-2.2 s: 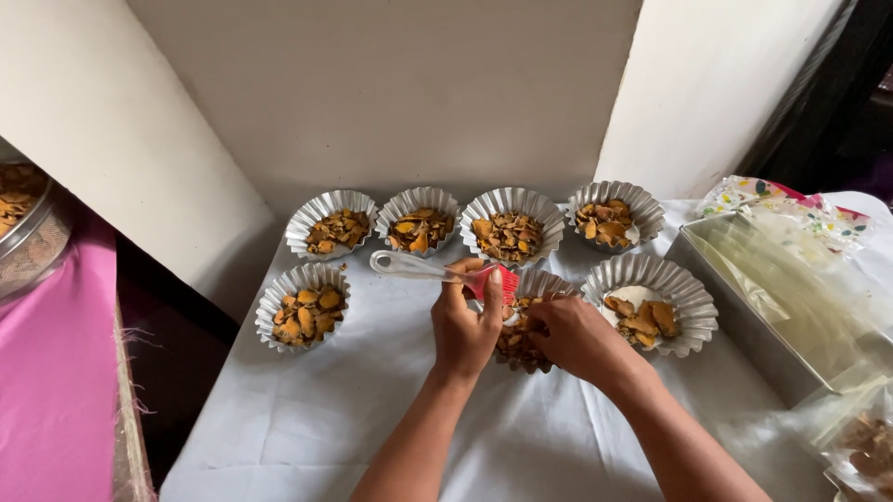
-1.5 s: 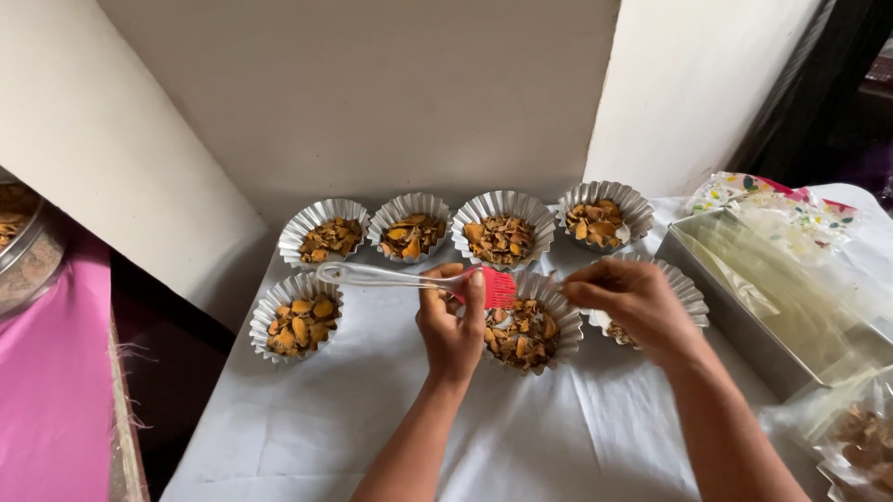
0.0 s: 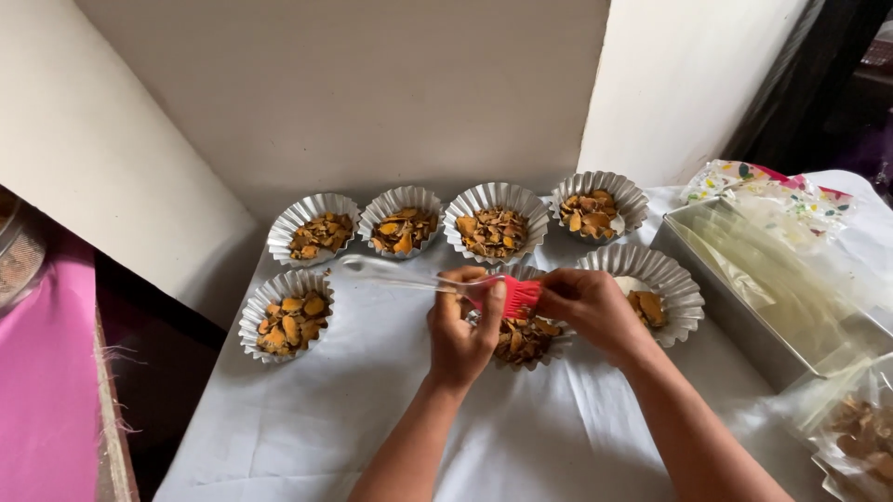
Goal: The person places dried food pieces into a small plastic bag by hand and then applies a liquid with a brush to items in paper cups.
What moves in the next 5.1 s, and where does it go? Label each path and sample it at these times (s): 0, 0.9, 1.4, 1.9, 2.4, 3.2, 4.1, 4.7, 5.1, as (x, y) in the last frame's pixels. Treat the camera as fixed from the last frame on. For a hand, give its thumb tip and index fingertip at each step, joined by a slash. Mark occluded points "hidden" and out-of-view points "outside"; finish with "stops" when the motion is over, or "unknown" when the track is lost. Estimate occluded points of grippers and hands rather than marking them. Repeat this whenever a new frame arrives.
red silicone brush with clear handle: (446, 284) (426, 276) (431, 274) (430, 275) (430, 277) (424, 287) (435, 275) (439, 273) (442, 274)
left hand: (499, 287)/(481, 277) (483, 276)/(462, 267) (484, 275)/(464, 266) (483, 276)/(464, 267) (484, 277)/(465, 268) (481, 279)/(461, 269) (488, 276)/(470, 267) (484, 276)/(465, 269) (492, 278)/(473, 274)
right hand: (530, 294)/(528, 288) (570, 297)/(569, 283) (525, 322)/(526, 320) (514, 338)/(519, 327) (521, 328)/(520, 319) (574, 273)/(571, 258) (529, 333)/(531, 328) (518, 303)/(519, 283) (531, 288)/(531, 270)

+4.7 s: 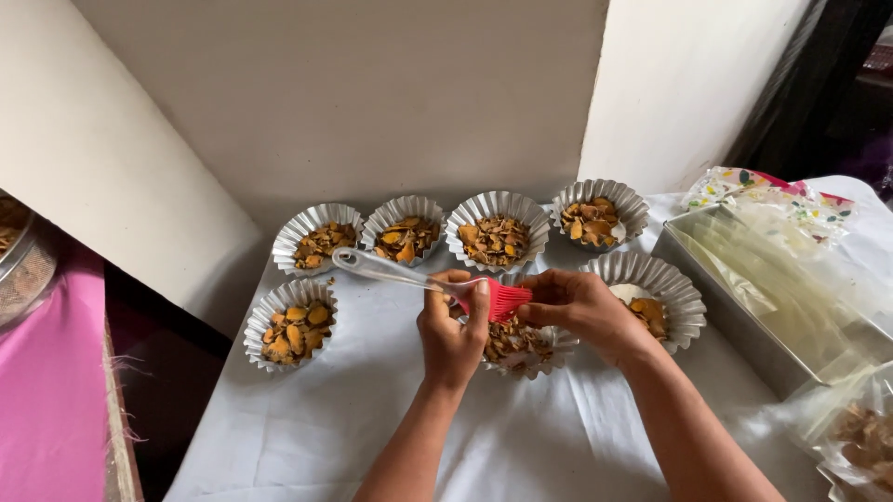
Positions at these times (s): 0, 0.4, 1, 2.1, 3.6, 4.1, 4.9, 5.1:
red silicone brush with clear handle: (437, 283) (440, 284) (435, 279) (418, 280) (510, 292) (433, 262) (413, 268) (406, 274)
left hand: (482, 285)/(463, 279) (489, 288)/(471, 284) (484, 287)/(469, 280) (472, 281)/(453, 273) (544, 324)/(525, 315) (486, 282)/(470, 277) (458, 271)/(442, 271) (457, 270)/(441, 270)
right hand: (515, 312)/(517, 292) (529, 297)/(529, 279) (628, 280)/(631, 290) (514, 312)/(512, 298) (577, 282)/(576, 278) (514, 328)/(516, 311) (518, 325)/(516, 321) (526, 303)/(525, 293)

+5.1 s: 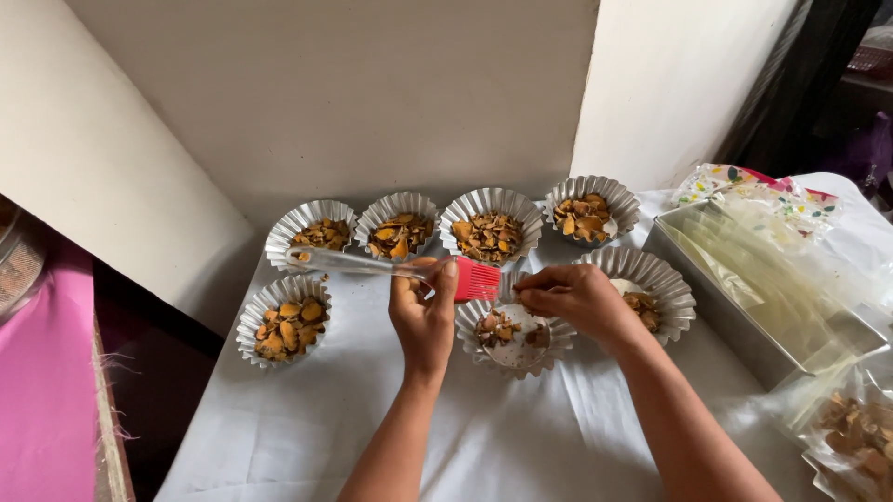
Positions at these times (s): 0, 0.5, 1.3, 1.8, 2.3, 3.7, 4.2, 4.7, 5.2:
red silicone brush with clear handle: (399, 269) (422, 271) (491, 283) (500, 283) (494, 278) (411, 297) (407, 291) (416, 284) (408, 277)
left hand: (450, 265)/(434, 266) (482, 277)/(464, 273) (526, 312)/(513, 300) (526, 313)/(507, 303) (536, 306)/(508, 307) (448, 273)/(433, 277) (443, 265)/(436, 276) (459, 275)/(451, 282) (450, 272)/(443, 279)
right hand: (519, 298)/(518, 288) (528, 283)/(524, 280) (621, 280)/(624, 285) (580, 274)/(577, 268) (559, 298)/(556, 291) (485, 339)/(481, 329) (513, 313)/(514, 302) (520, 293)/(520, 290) (625, 287)/(620, 272)

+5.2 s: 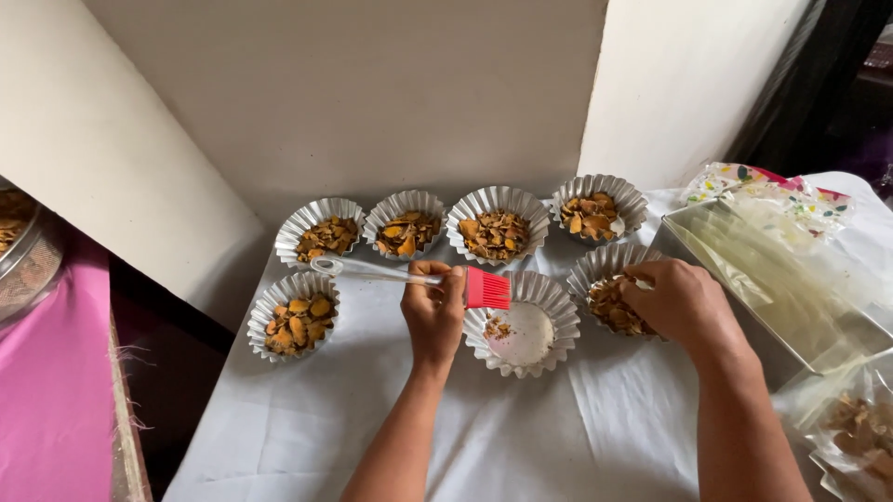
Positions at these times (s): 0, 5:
red silicone brush with clear handle: (416, 278) (304, 289)
left hand: (458, 273)/(451, 280) (583, 391)/(586, 359)

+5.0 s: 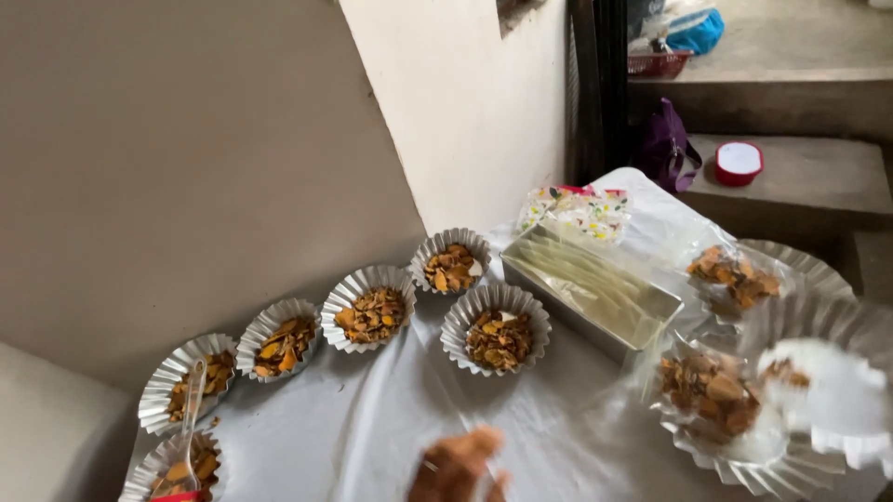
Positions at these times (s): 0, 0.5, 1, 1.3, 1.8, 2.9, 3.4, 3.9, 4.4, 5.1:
fluted metal tin: hidden hidden (744, 294) (754, 311) hidden hidden hidden hidden hidden hidden
fluted metal tin: (495, 329) (495, 329) (495, 329) (498, 332) (397, 392) stops
small clear plastic bag: hidden hidden hidden hidden (620, 205) (390, 378) (409, 375) (411, 385) (419, 396) (444, 351)
left hand: (483, 451)/(473, 419) (393, 415)/(383, 387) (442, 411)/(434, 375) (455, 379)/(469, 355) (393, 444)/(386, 436) (405, 383)/(372, 347) (421, 401)/(401, 361) (422, 428)/(416, 381) (410, 403)/(421, 383) (399, 391)/(392, 374)

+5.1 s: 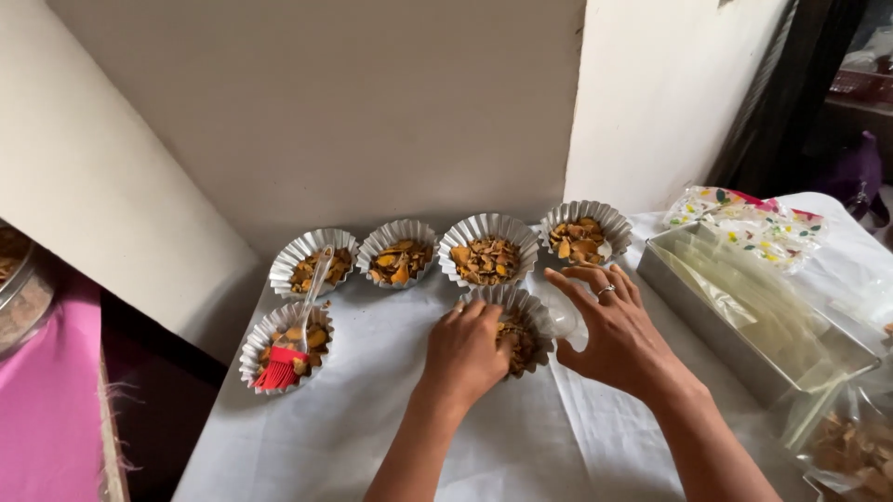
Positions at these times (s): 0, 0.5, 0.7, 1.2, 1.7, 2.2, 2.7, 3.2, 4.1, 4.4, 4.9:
small clear plastic bag: (561, 315) (550, 318) (552, 317) (541, 324) (536, 323) (535, 324) (531, 320) (539, 313) (568, 285) (565, 295) (562, 299)
handful of dried food pieces: hidden (511, 341) (507, 334) (503, 308) (502, 314) (503, 314) (504, 313) (549, 329) (582, 303) (579, 309) (580, 311)
left hand: (504, 337)/(497, 320) (500, 350)/(503, 327) (501, 342)/(500, 331) (520, 312)/(514, 293) (509, 332)/(509, 287) (510, 318)/(515, 293) (501, 318)/(514, 288) (512, 298)/(510, 298) (535, 351)/(518, 315) (530, 358)/(518, 325) (516, 338)/(512, 322)
right hand: (564, 346)/(548, 273) (549, 358)/(543, 279) (554, 356)/(548, 279) (542, 358)/(543, 271) (534, 358)/(540, 275) (530, 360)/(536, 279) (526, 361)/(538, 276) (528, 356)/(549, 266) (546, 323)/(579, 241) (548, 335)/(569, 245) (549, 343)/(567, 247)

